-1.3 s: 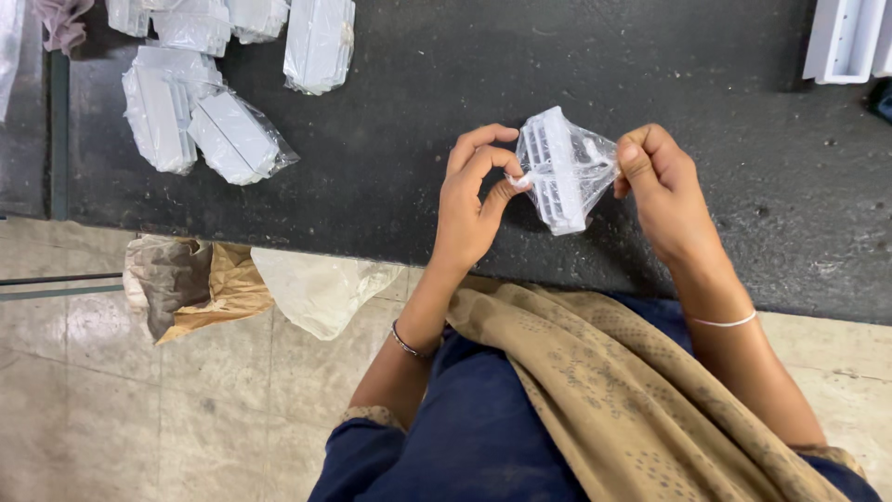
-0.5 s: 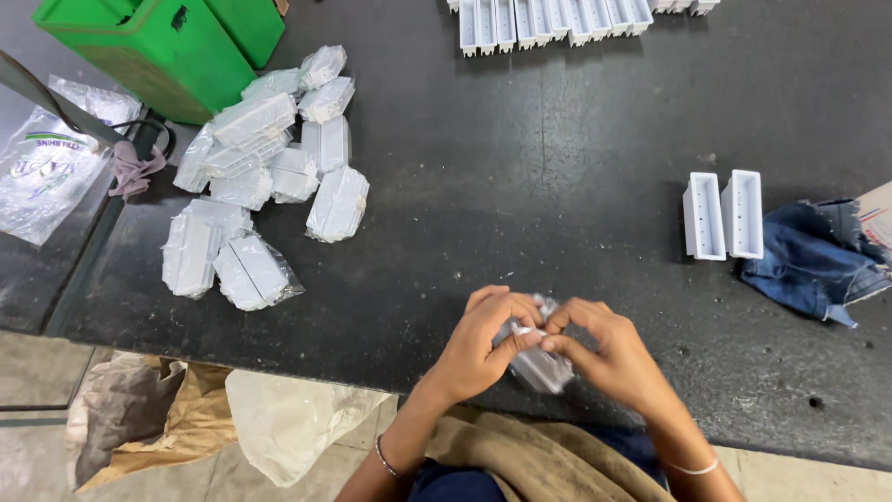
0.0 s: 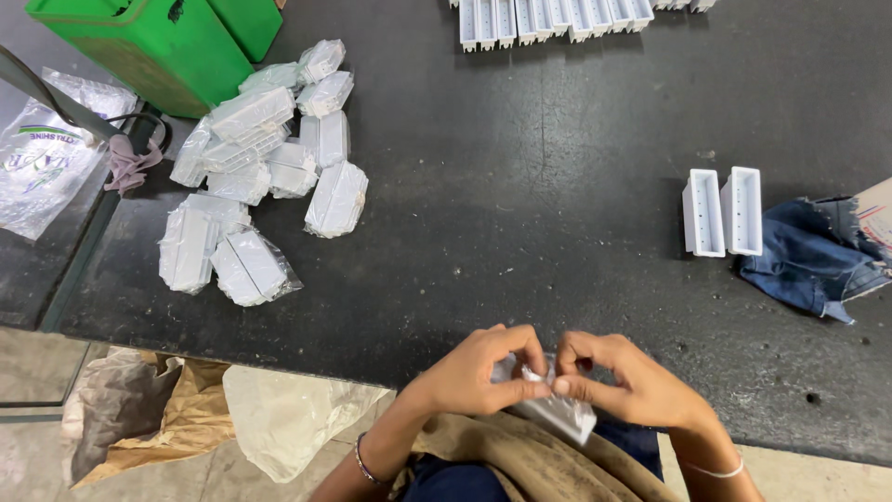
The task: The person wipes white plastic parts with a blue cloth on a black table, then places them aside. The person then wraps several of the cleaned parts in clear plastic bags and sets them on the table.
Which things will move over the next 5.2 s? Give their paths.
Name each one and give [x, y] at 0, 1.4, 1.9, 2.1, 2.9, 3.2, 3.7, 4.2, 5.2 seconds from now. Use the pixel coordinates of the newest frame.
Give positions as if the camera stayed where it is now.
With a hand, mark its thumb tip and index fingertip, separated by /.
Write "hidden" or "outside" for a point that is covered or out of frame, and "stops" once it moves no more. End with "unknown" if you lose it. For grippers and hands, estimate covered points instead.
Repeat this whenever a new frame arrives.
clear plastic bag: [546, 390] [525, 353] [515, 329] [522, 315] [506, 303] [460, 272] [518, 300] [528, 325] [443, 296]
white plastic tray part: [560, 409] [527, 367] [514, 339] [519, 326] [541, 331] [641, 236] stops
white plastic tray part: [546, 416] [507, 374] [496, 349] [499, 336] [462, 320] [432, 301] [484, 311] [503, 315] [630, 227]
left hand: [546, 396]/[536, 375] [515, 367]/[486, 345] [452, 320]/[445, 267] [472, 330]/[468, 279] [458, 300]/[454, 279] [394, 284]/[409, 272] [441, 287]/[459, 277] [462, 286]/[482, 274] [447, 323]/[455, 291]
right hand: [555, 390]/[572, 385] [553, 399]/[508, 320] [523, 380]/[499, 282] [533, 374]/[515, 269] [556, 342]/[565, 309] [643, 254]/[677, 241] [572, 302]/[567, 293] [516, 350]/[524, 312] [637, 251]/[655, 234]

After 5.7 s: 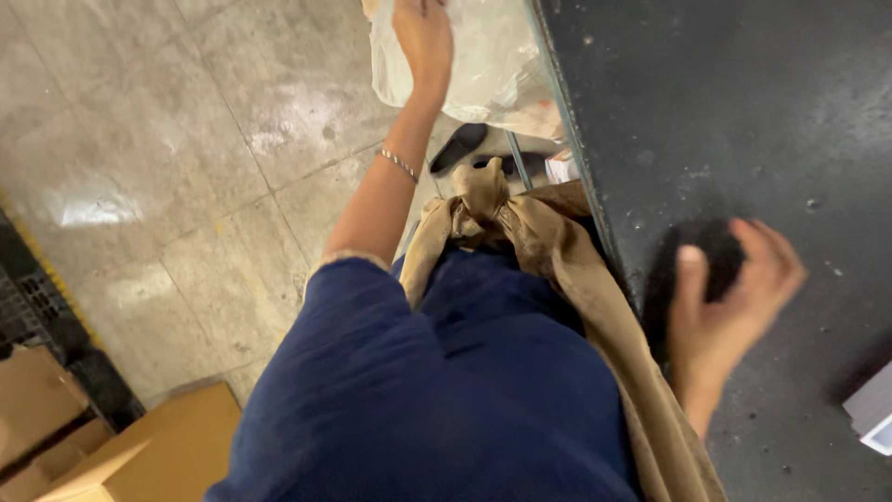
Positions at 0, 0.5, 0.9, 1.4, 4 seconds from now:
large translucent white bag: [448, 65] [443, 66] [447, 55] [473, 40] [473, 40]
right hand: [696, 259]/[733, 235] [656, 246]/[699, 232] [660, 247]/[700, 226] [642, 242]/[683, 214] unknown

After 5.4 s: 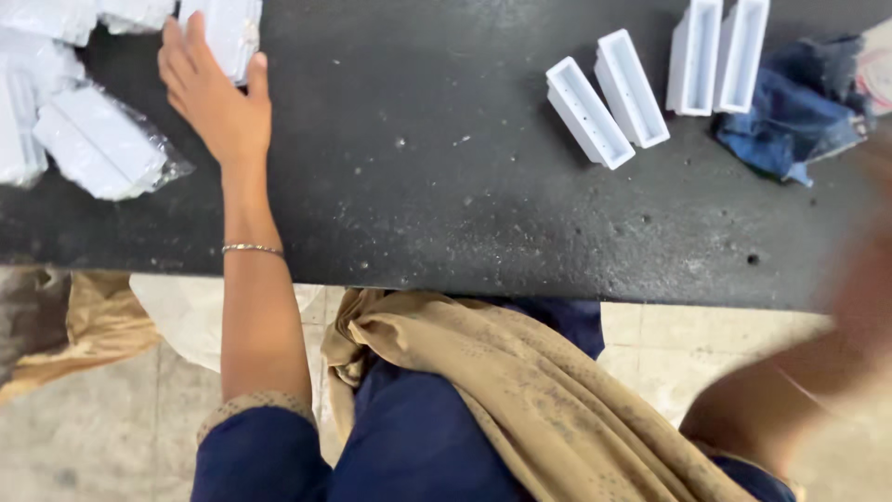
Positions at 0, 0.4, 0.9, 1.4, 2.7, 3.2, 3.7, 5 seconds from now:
white plastic tray part: [631, 88] [623, 65] [671, 37] [673, 89] stops
white plastic tray part: [590, 113] [575, 89] [636, 45] [634, 85] stops
clear plastic bag: [223, 35] [219, 24] [282, 64] [477, 173] [498, 208] [493, 174] [495, 177] [514, 179]
white plastic tray part: [237, 36] [233, 28] [296, 67] [480, 177] [503, 213] [498, 177] [501, 179] [516, 185]
white plastic tray part: [208, 28] [204, 13] [265, 59] [472, 169] [493, 213] [489, 174] [490, 179] [508, 178]
left hand: [262, 70]/[194, 19] [254, 76]/[192, 27] [317, 110]/[261, 64] [476, 196]/[463, 162] [489, 172]/[489, 163] [474, 163]/[470, 160] [466, 164]/[469, 159] [489, 183]/[488, 178]

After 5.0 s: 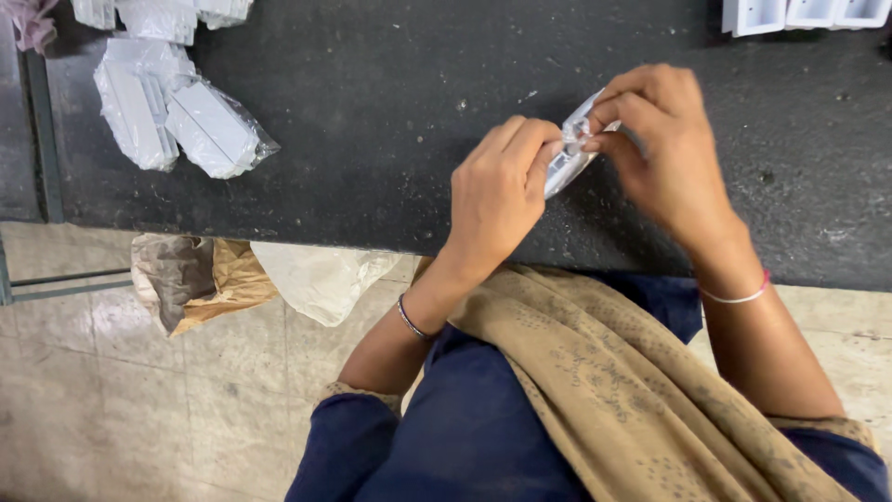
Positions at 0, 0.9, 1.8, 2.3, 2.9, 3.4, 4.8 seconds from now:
clear plastic bag: [577, 139] [560, 145] [553, 148] [549, 124] [546, 106] [557, 104] [595, 145]
white plastic tray part: [580, 146] [561, 152] [552, 158] [553, 137] [549, 118] [563, 116] [592, 151]
white plastic tray part: [570, 139] [557, 139] [548, 146] [545, 123] [536, 99] [541, 97] [553, 133]
left hand: [555, 145]/[553, 139] [541, 125]/[542, 123] [535, 125]/[535, 115] [519, 108]/[512, 83] [523, 87]/[524, 88] [556, 117]/[558, 93] [480, 112]/[478, 90]
right hand: [591, 139]/[601, 130] [582, 144]/[604, 140] [589, 166]/[600, 151] [608, 129]/[617, 122] [627, 110]/[642, 106] [578, 139]/[569, 113] [636, 194]/[642, 179]

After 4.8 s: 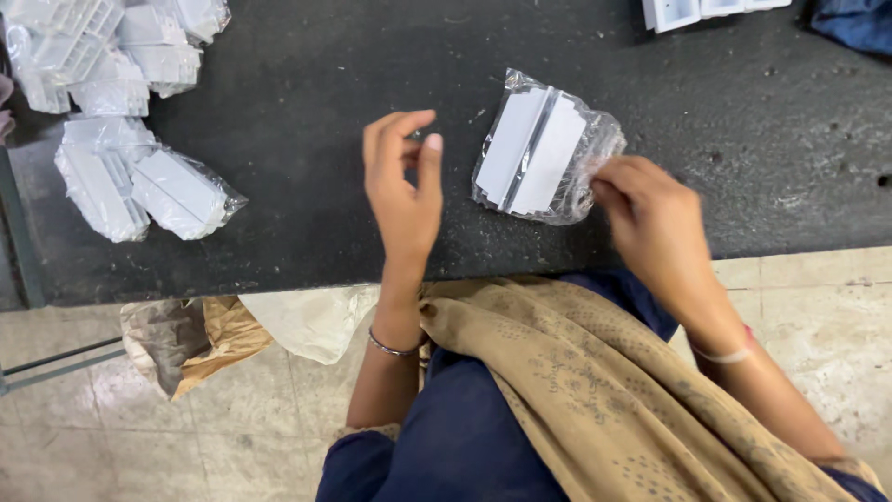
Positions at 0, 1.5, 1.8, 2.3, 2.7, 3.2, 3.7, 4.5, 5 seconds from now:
clear plastic bag: [551, 151] [514, 170] [489, 179] [508, 179] [428, 151] [425, 165] [477, 163] [531, 172] [479, 186]
white plastic tray part: [549, 156] [495, 177] [488, 186] [501, 185] [543, 156] [589, 88] outside stops
white plastic tray part: [509, 145] [461, 174] [449, 184] [462, 187] [393, 176] [387, 188] [434, 179] [489, 172] [455, 170]
left hand: [434, 138]/[428, 117] [446, 146]/[456, 143] [440, 152]/[448, 143] [456, 158]/[455, 160] [359, 145]/[365, 133] [335, 163]/[363, 150] [384, 157]/[407, 142] [439, 149]/[460, 137] [401, 155]/[405, 153]
right hand: [598, 191]/[601, 176] [542, 174]/[541, 139] [529, 180]/[527, 119] [536, 187]/[529, 154] [563, 157]/[582, 123] [604, 108]/[650, 94] [605, 23]/outside [504, 201]/[508, 154] [465, 228]/[468, 176]

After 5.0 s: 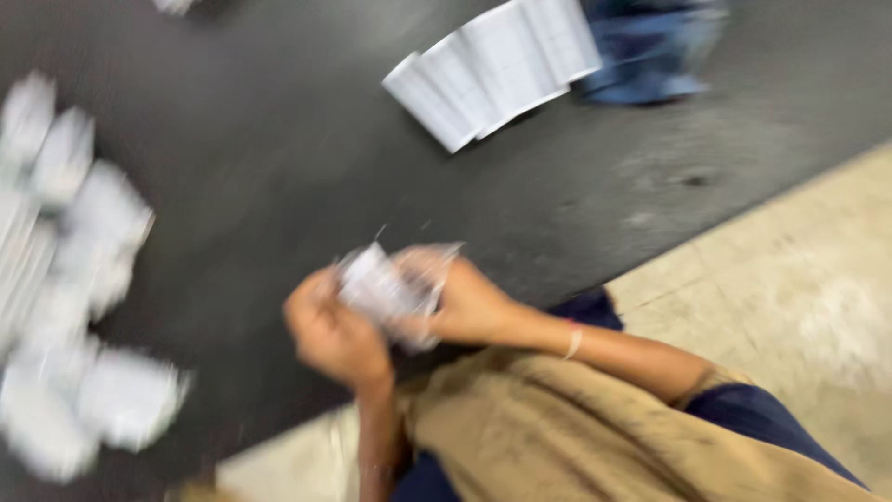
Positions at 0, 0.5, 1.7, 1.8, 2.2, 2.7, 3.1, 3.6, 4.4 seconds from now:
clear plastic bag: [401, 289] [384, 275] [366, 279] [319, 305] [246, 465] hidden hidden hidden hidden
white plastic tray part: [374, 284] [365, 279] [460, 185] [460, 185] [460, 185] [460, 185] [460, 185] [417, 93] hidden
large translucent white bag: [295, 457] [295, 457] [295, 457] [295, 457] [303, 430] [328, 424] [295, 474] [291, 469] [291, 435]
left hand: [325, 288]/[330, 283] [302, 253]/[304, 253] [393, 301]/[348, 294] [329, 352]/[301, 329] [255, 466]/[233, 457] [347, 352]/[337, 348] [311, 357]/[301, 353] [319, 393]/[311, 391] [240, 460]/[218, 469]
right hand: [399, 329]/[388, 284] [377, 309]/[374, 257] [460, 251]/[448, 247] [472, 243]/[461, 242] [483, 233]/[471, 235] [481, 240]/[470, 242] [445, 267]/[431, 262] [446, 145]/[416, 117] [436, 156]/[429, 139]

